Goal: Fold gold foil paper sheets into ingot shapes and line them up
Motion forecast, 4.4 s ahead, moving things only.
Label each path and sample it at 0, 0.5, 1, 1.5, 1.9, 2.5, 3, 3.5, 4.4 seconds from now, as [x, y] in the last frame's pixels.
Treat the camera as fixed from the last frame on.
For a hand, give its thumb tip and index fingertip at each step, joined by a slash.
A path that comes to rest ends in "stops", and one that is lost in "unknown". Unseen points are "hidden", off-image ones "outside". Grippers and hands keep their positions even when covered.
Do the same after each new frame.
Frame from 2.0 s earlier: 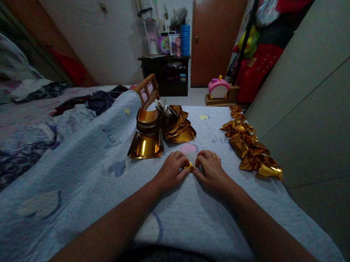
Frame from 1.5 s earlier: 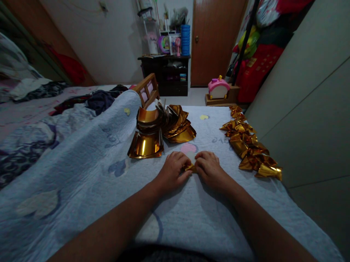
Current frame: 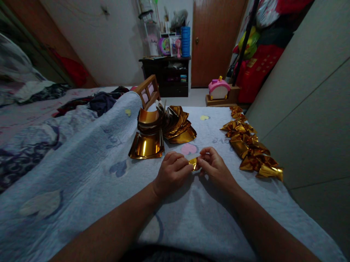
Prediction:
small folded gold foil sheet: [194, 164] [194, 167] [192, 172] [188, 175] [188, 173] stops
left hand: [191, 167]/[193, 169] [194, 172]/[193, 172] [191, 177]/[191, 179] [187, 180]/[187, 180] [184, 176]/[186, 177] [184, 174]/[184, 176] [187, 172]/[184, 175] stops
right hand: [196, 160]/[200, 156] [198, 162]/[199, 161] [196, 168]/[193, 173] [193, 179]/[189, 180] [192, 178]/[189, 179] [189, 173]/[188, 177] [190, 171]/[190, 175] stops

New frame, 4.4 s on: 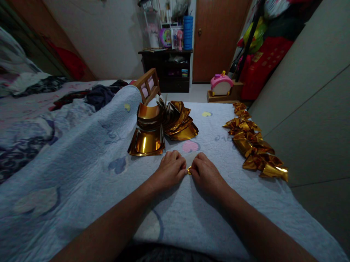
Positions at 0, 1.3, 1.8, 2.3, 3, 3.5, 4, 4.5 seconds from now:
small folded gold foil sheet: [189, 170] [189, 169] [190, 168] [192, 167] [193, 165] [186, 155] [187, 155] [192, 171]
left hand: [186, 170]/[184, 171] [187, 170]/[185, 170] [185, 171]/[186, 170] [185, 171]/[186, 171] [191, 171]/[193, 155] [195, 165]/[192, 152] [197, 162]/[191, 154] [192, 158]/[186, 145]
right hand: [192, 168]/[192, 173] [190, 170]/[192, 170] [195, 170]/[186, 159] [201, 170]/[193, 162] [200, 165]/[198, 160] [194, 162]/[193, 158] [197, 155]/[196, 164] [197, 161]/[198, 170]

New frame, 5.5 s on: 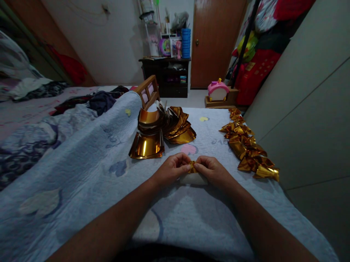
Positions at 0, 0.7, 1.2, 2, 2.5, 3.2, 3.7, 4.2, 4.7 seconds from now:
small folded gold foil sheet: [192, 172] [193, 164] [191, 161] [187, 164] stops
left hand: [195, 168]/[190, 165] [190, 160]/[192, 156] [190, 160]/[191, 153] [186, 168]/[188, 164] [185, 169]/[186, 172] [187, 171]/[186, 171] stops
right hand: [193, 165]/[196, 171] [199, 164]/[197, 155] [197, 165]/[193, 156] [191, 171]/[188, 173] [191, 168]/[191, 170] [191, 168]/[192, 170] [190, 168]/[192, 169] [190, 168]/[192, 169] [190, 167]/[191, 166]

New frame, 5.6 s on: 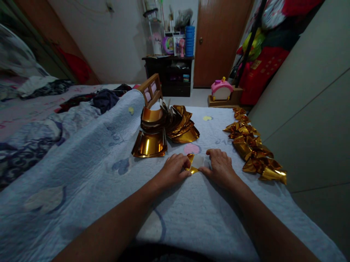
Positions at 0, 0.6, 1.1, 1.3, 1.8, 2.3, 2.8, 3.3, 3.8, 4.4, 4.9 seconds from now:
left hand: [190, 172]/[188, 170] [190, 173]/[195, 160] [191, 173]/[195, 160] [192, 175]/[196, 161] [193, 173]/[195, 163] [194, 173]/[196, 166] [194, 172]/[197, 163] [194, 172]/[197, 163] [194, 172]/[197, 162] [193, 172]/[199, 163] [194, 172]/[198, 168]
right hand: [202, 166]/[206, 155] [200, 160]/[201, 158] [200, 159]/[199, 154] [200, 159]/[199, 155] [200, 160]/[199, 159] [200, 162]/[197, 163] [198, 162]/[194, 164] [197, 161]/[193, 164] [198, 164]/[193, 164] [200, 165]/[195, 161] [200, 164]/[196, 160]

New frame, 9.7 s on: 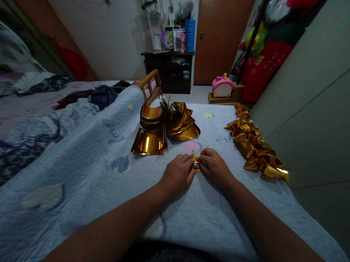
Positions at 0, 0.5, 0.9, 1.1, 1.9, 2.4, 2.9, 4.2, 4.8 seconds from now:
right hand: [198, 161]/[197, 165] [198, 162]/[197, 165] [198, 162]/[197, 165] [199, 162]/[196, 162] [198, 161]/[193, 160] [202, 164]/[194, 164] [207, 167]/[200, 170] stops

